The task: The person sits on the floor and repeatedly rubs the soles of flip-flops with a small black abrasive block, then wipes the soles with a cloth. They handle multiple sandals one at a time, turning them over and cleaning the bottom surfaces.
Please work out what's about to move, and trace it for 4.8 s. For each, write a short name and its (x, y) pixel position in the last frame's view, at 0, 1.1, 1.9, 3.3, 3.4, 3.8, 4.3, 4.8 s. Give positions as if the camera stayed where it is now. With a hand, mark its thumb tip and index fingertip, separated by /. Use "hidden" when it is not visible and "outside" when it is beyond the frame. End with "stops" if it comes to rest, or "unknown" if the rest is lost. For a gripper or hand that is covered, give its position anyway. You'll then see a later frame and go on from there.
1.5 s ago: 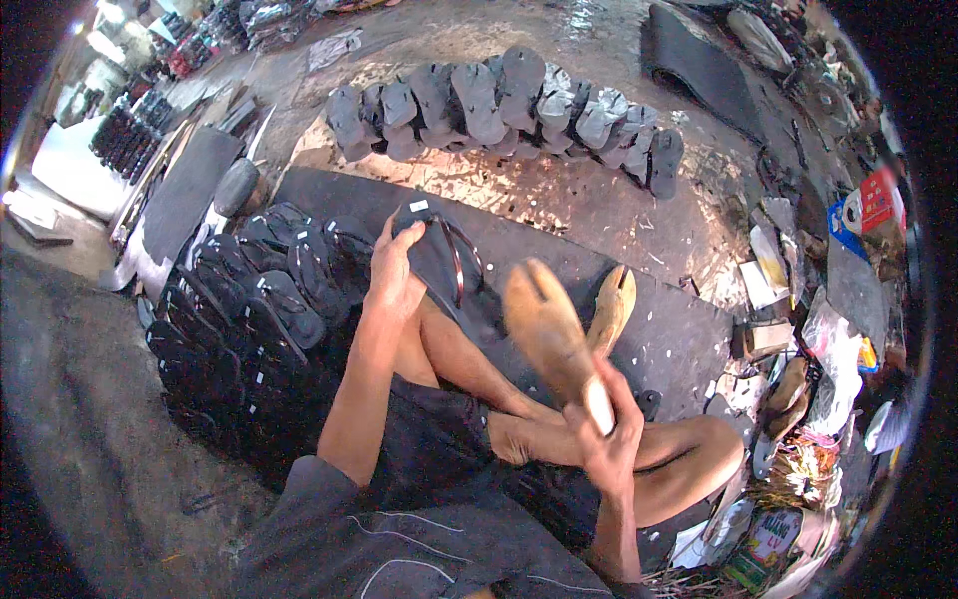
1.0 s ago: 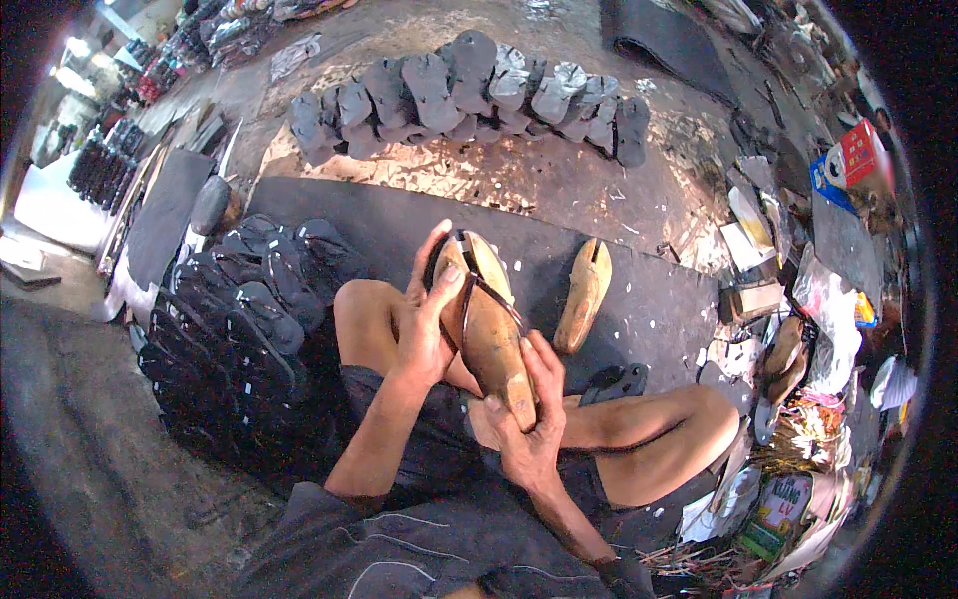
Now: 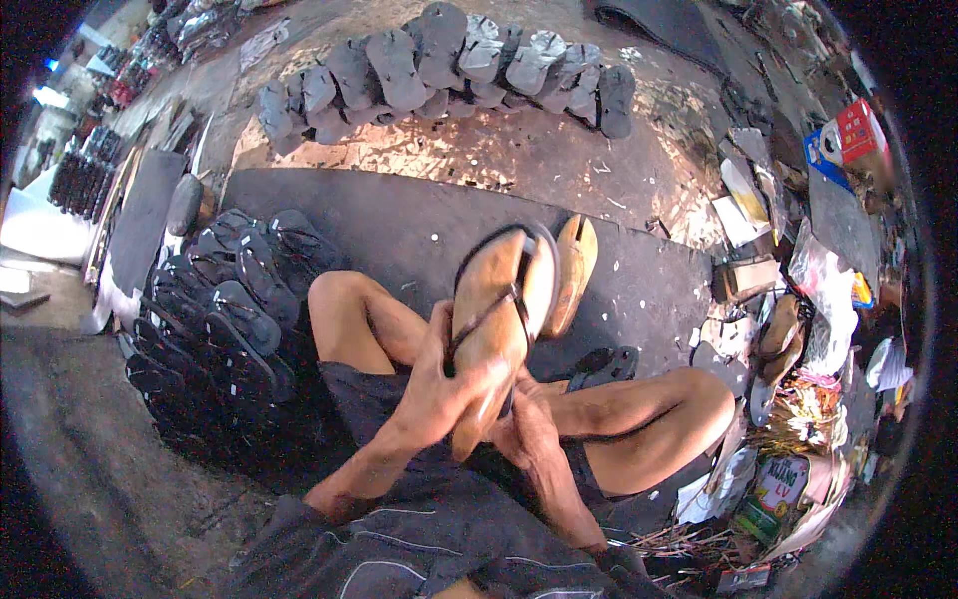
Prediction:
wooden shoe last: (491, 332) (484, 281) (568, 270) (568, 270) (568, 270) (568, 270) (547, 346) (480, 327)
black flip-flop: (501, 311) (481, 262) (331, 289) hidden hidden hidden hidden hidden
black flip-flop: hidden hidden hidden (539, 377) (536, 371) (495, 311) (385, 244) (419, 266)
left hand: (498, 354)/(478, 307) (436, 319)/(450, 291) (325, 361)/(324, 341) (501, 380)/(508, 353) (500, 371)/(503, 346) (486, 312)/(484, 278) (347, 211)/(315, 177) (380, 209)/(383, 179)
right hand: (505, 372)/(496, 357) (457, 383)/(527, 300) (450, 186)/(449, 169) (544, 392)/(555, 352) (541, 388)/(554, 343) (544, 327)/(562, 305) (584, 385)/(575, 352) (509, 393)/(534, 336)

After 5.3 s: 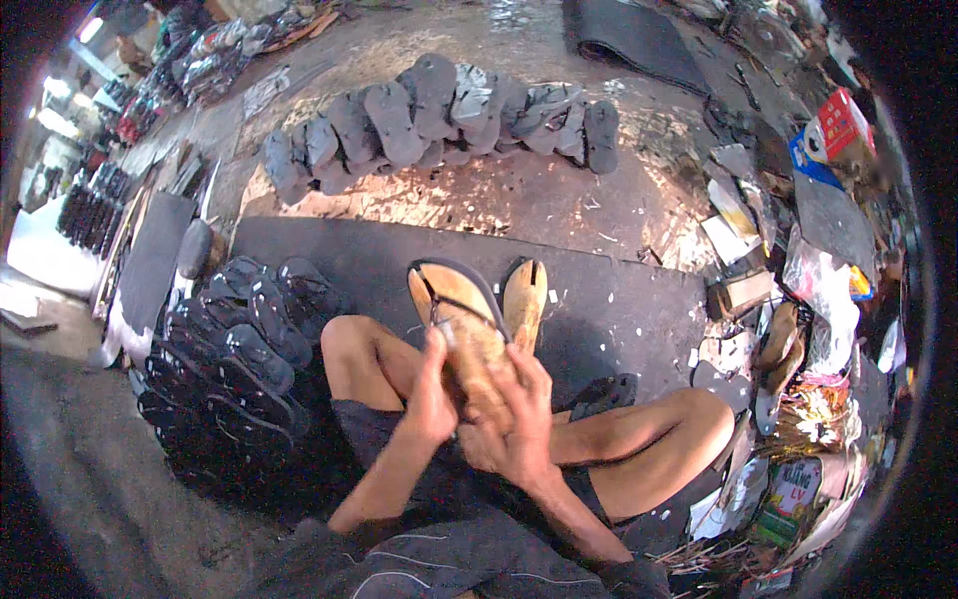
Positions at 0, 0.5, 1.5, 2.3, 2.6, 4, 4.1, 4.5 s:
wooden shoe last: (470, 341) (454, 386) (502, 345) (581, 297) stops
black flip-flop: (467, 317) (489, 356) (479, 332) (464, 320) (370, 334) hidden hidden hidden
black flip-flop: hidden hidden hidden hidden hidden (538, 403) (539, 403) (474, 327)
left hand: (429, 318)/(459, 309) (423, 381)/(462, 364) (493, 423)/(515, 408) (422, 328)/(496, 332) (381, 404)/(365, 386) (516, 414)/(516, 389) (519, 411)/(522, 387) (463, 319)/(455, 292)
right hand: (476, 415)/(496, 366) (517, 407)/(504, 430) (492, 468)/(549, 354) (538, 314)/(559, 234) (425, 251)/(395, 188) (542, 411)/(547, 377) (544, 412)/(551, 368) (580, 333)/(615, 288)

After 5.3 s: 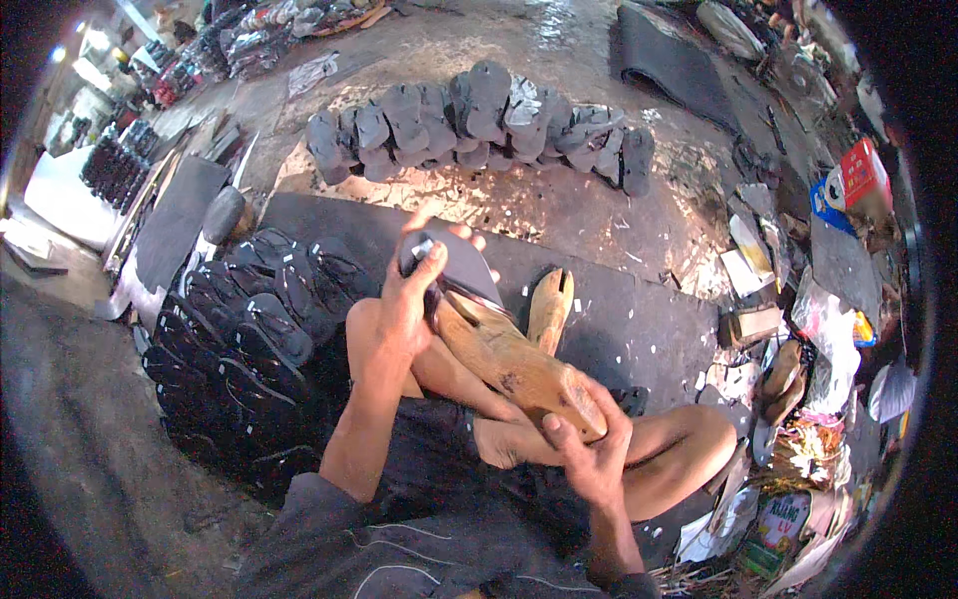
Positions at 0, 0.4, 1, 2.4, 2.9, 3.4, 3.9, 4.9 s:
wooden shoe last: (516, 367) (517, 349) (491, 377) (505, 356) (590, 345) (579, 324) stops
black flip-flop: (457, 285) (491, 330) (520, 355) (488, 344) (475, 300) (430, 324) (534, 76) hidden
black flip-flop: hidden hidden hidden hidden hidden hidden (252, 449) (528, 395)
left hand: (439, 244)/(429, 205) (469, 257)/(473, 242) (466, 352)/(500, 356) (488, 417)/(524, 374) (446, 299)/(494, 306) (416, 384)/(397, 358) (271, 465)/(262, 470) (515, 403)/(515, 391)
right hand: (548, 413)/(565, 369) (526, 416)/(556, 372) (570, 390)/(549, 389) (503, 464)/(558, 351) (567, 389)/(617, 339) (459, 264)/(439, 203) (585, 100)/(595, 94) (541, 396)/(550, 369)

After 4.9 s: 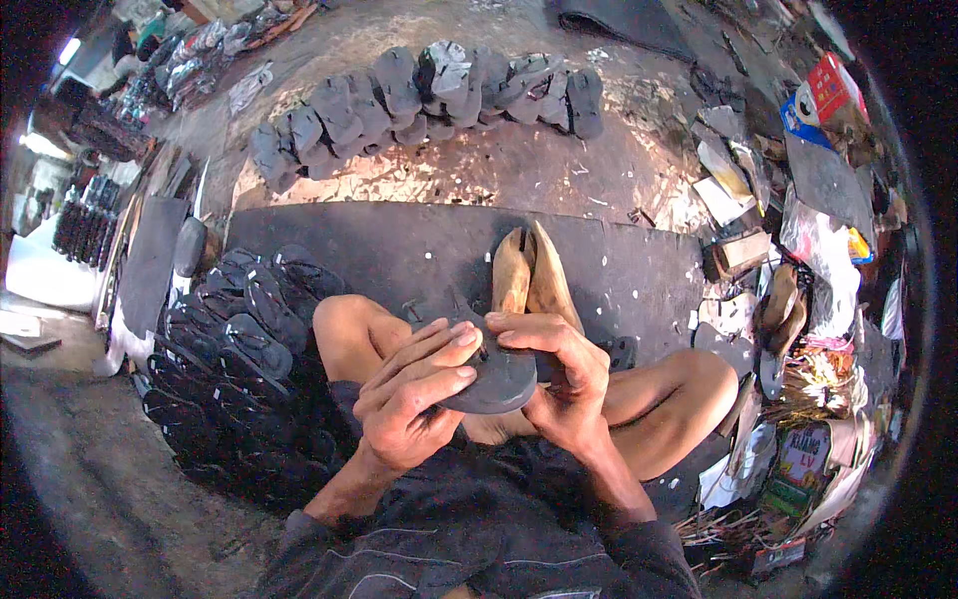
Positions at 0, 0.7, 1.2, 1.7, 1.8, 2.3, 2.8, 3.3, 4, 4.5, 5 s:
wooden shoe last: (512, 273) (512, 273) (524, 288) (455, 335) (471, 315) (459, 339) (497, 321) (536, 343) (462, 362) (512, 299) (512, 299)
black flip-flop: (486, 371) (470, 372) (389, 278) (432, 291) (448, 293) (480, 309) (502, 287) (492, 330) (378, 279) (412, 326) (477, 47)
left hand: (475, 382)/(466, 371) (438, 362)/(435, 334) (340, 237)/(331, 202) (385, 245)/(394, 213) (405, 249)/(417, 216) (415, 321)/(458, 316) (505, 328)/(479, 286) (469, 371)/(497, 365) (354, 305)/(348, 291) (371, 385)/(365, 364) (272, 442)/(247, 446)
right hand: (504, 370)/(505, 341) (483, 371)/(478, 333) (538, 344)/(545, 294) (483, 402)/(498, 335) (481, 392)/(499, 328) (508, 348)/(487, 358) (518, 358)/(515, 330) (543, 435)/(528, 362) (463, 401)/(510, 328) (410, 255)/(419, 244) (505, 79)/(516, 62)

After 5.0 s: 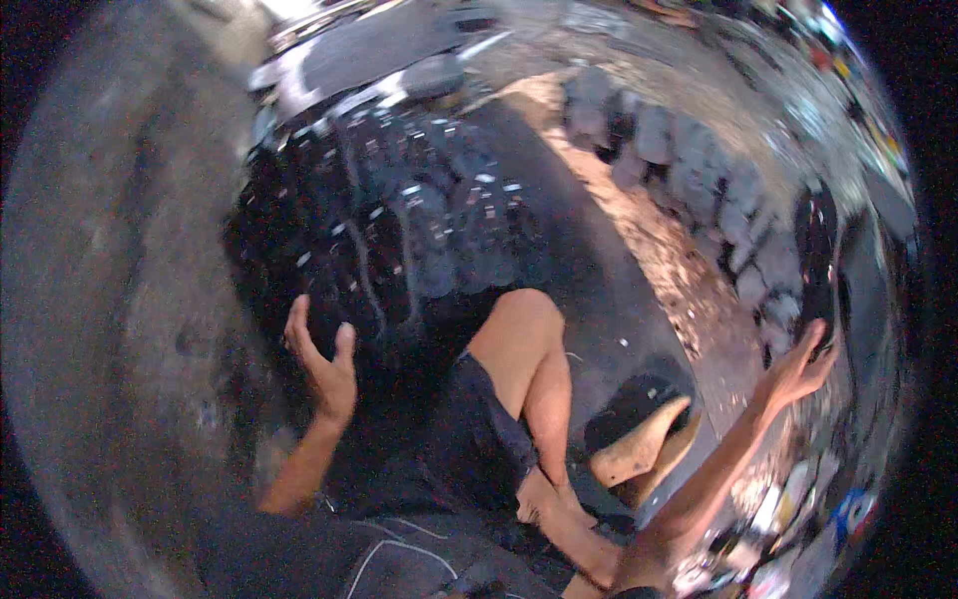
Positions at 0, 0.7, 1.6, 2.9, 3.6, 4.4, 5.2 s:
wooden shoe last: (638, 443) (638, 443) (650, 444) (604, 462) (609, 455) (657, 501) (567, 456)
black flip-flop: (816, 267) (779, 271) stops
black flip-flop: (326, 299) (579, 464) (572, 386) (601, 395) (648, 445) (659, 457) (602, 294)
left hand: (349, 329)/(319, 304) (613, 522)/(661, 482) (604, 428)/(619, 406) (649, 369)/(663, 334) (610, 445)/(619, 455) (628, 488)/(622, 472) (567, 297)/(566, 292)
right hand: (807, 321)/(821, 315) (629, 528)/(663, 519) (652, 451)/(667, 440) (562, 523)/(621, 490) (620, 489)/(593, 483) (598, 555)/(628, 492) (534, 490)/(619, 464)

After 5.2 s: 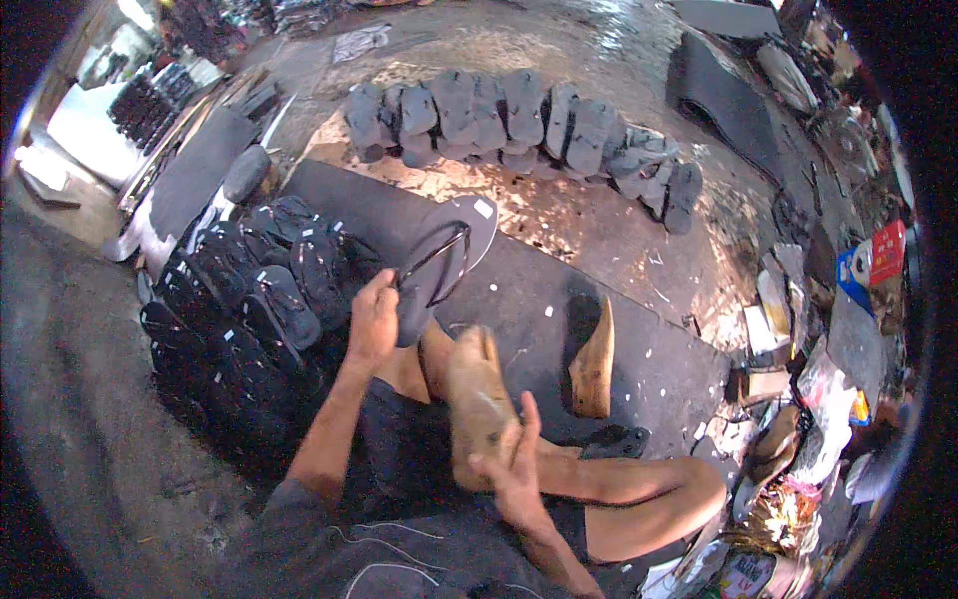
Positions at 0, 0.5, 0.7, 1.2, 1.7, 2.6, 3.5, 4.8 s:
wooden shoe last: (593, 362) (593, 362) (593, 362) (593, 362) (593, 362) (593, 362) (574, 418) (504, 396)
wooden shoe last: (481, 407) (565, 329) stops
black flip-flop: (442, 265) (490, 384) (553, 305) (650, 162) (638, 181) stops
black flip-flop: hidden (231, 414) (264, 409) (380, 385) (526, 344) (542, 428) (452, 296) (536, 377)
left hand: (398, 285)/(404, 283) (438, 434)/(436, 406) (292, 368)/(287, 355) (336, 347)/(336, 335) (513, 344)/(513, 298) (538, 431)/(556, 415) (414, 249)/(410, 213) (477, 377)/(512, 382)
right hand: (472, 452)/(536, 386) (528, 346)/(529, 328) (515, 288)/(531, 255) (636, 189)/(632, 167) (534, 407)/(556, 377) (561, 453)/(576, 416) (589, 456)/(585, 422) (547, 423)/(519, 420)

